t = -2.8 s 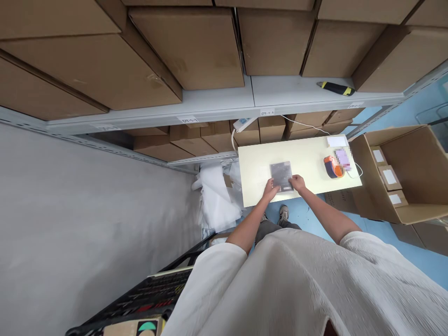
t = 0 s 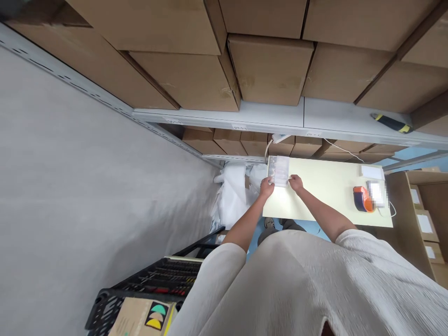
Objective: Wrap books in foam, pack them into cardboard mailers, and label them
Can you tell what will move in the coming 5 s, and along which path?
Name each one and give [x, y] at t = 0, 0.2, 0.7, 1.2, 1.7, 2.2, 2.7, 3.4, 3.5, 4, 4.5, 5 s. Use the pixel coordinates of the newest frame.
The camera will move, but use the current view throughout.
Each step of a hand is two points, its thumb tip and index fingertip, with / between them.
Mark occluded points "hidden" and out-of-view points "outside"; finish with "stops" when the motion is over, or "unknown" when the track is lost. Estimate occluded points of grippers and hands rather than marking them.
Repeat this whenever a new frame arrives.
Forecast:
cardboard mailer box with white labels: hidden hidden hidden outside outside outside outside outside outside outside [245, 303] [321, 218]
right hand: [289, 180]/[289, 176] [292, 186]/[293, 182] [296, 195]/[294, 190] [290, 214]/[285, 210] [252, 291]/[246, 287] outside outside outside outside outside outside/[275, 335] [342, 244]/[330, 231]

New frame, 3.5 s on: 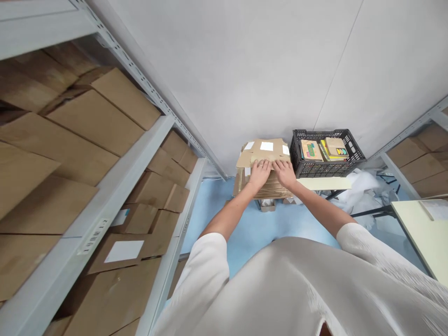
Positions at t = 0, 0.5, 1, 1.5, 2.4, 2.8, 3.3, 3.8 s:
cardboard mailer box with white labels: [265, 154] [300, 145] [389, 178] outside outside outside [440, 245] [439, 246]
left hand: [267, 171]/[274, 162] [303, 167]/[312, 160] [394, 202]/[405, 200] outside [441, 240]/outside [439, 236]/[444, 239] [424, 240]/[423, 236] [427, 244]/[424, 236]
right hand: [276, 171]/[271, 162] [312, 171]/[308, 157] [403, 209]/[398, 195] outside outside outside outside outside

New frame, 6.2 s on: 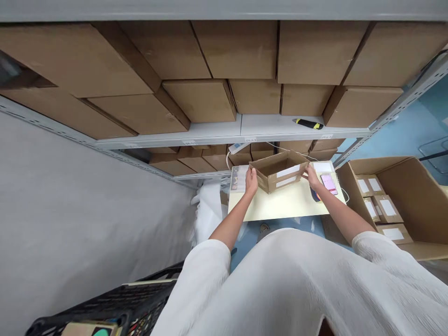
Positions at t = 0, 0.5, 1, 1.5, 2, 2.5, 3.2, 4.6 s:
cardboard mailer box with white labels: [279, 172] [279, 175] [278, 176] [278, 177] [278, 175] [278, 171] [282, 183] [278, 183]
left hand: [253, 167]/[252, 165] [258, 167]/[258, 169] [266, 179]/[262, 170] [264, 178]/[258, 162] [264, 175]/[263, 167] [266, 169]/[265, 161] [269, 183]/[268, 174] [282, 187]/[281, 179]
right hand: [304, 166]/[301, 166] [301, 167]/[301, 172] [299, 166]/[294, 170] [291, 178]/[297, 158] [291, 178]/[291, 166] [290, 174]/[291, 160] [293, 184]/[294, 170] [312, 195]/[314, 196]

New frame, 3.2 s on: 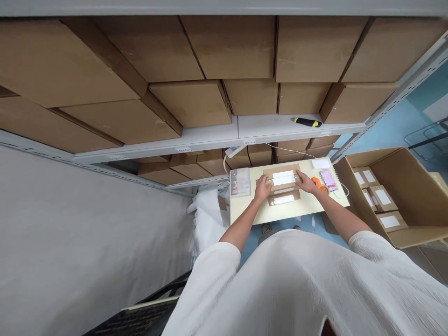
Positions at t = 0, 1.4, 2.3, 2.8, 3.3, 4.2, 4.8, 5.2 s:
orange and blue tape dispenser: [319, 186] [319, 185] [290, 165] [296, 167] [300, 168] [291, 170] [285, 170] [279, 170]
left hand: [271, 184]/[269, 175] [284, 187]/[283, 179] [280, 187]/[283, 179] [280, 183]/[282, 177] [285, 163]/[283, 164] unknown
right hand: [295, 183]/[294, 169] [313, 192]/[315, 192] [293, 165]/[291, 167] [295, 177]/[297, 169] [297, 178]/[300, 170] [296, 178]/[295, 171] [292, 176]/[292, 169] [291, 177]/[288, 169]

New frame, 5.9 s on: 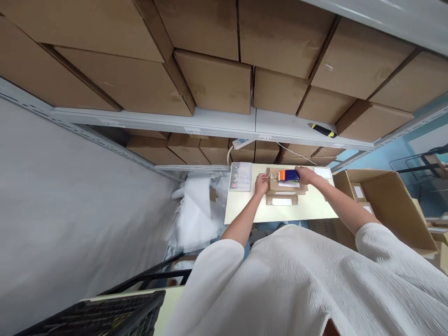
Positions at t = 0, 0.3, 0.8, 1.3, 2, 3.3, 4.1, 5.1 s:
cardboard mailer box with white labels: [282, 186] [282, 186] [283, 188] [284, 186] [283, 184] [284, 185] [285, 185] [283, 174]
orange and blue tape dispenser: [289, 175] [288, 175] [289, 176] [308, 176] [318, 179] [315, 187] hidden [317, 199]
left hand: [267, 180]/[265, 176] [271, 180]/[272, 168] [275, 187]/[275, 170] [273, 187]/[275, 171] [274, 188]/[273, 171] [273, 187]/[273, 172] [274, 188]/[277, 175] [269, 174]/[263, 168]
right hand: [298, 181]/[295, 174] [298, 182]/[295, 174] [299, 183]/[295, 175] [318, 183]/[314, 176] [324, 186]/[322, 179] [316, 189]/[318, 191] [312, 188]/[311, 187] [306, 175]/[305, 177]

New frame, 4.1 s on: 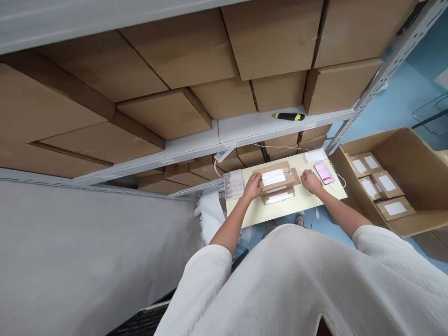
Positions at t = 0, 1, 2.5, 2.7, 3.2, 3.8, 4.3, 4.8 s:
cardboard mailer box with white labels: [276, 180] [268, 171] [271, 176] [271, 178] stops
left hand: [262, 187]/[262, 174] [251, 177]/[245, 172] [249, 181]/[244, 178] [245, 182]/[239, 175] [258, 186]/[259, 179] [263, 200]/[264, 188] [234, 188]/[230, 182] [234, 190]/[226, 190]
right hand: [302, 176]/[302, 174] [287, 167]/[289, 167] [296, 170]/[293, 167] [296, 169]/[294, 163] [283, 176]/[281, 167] [280, 192]/[273, 166] stops

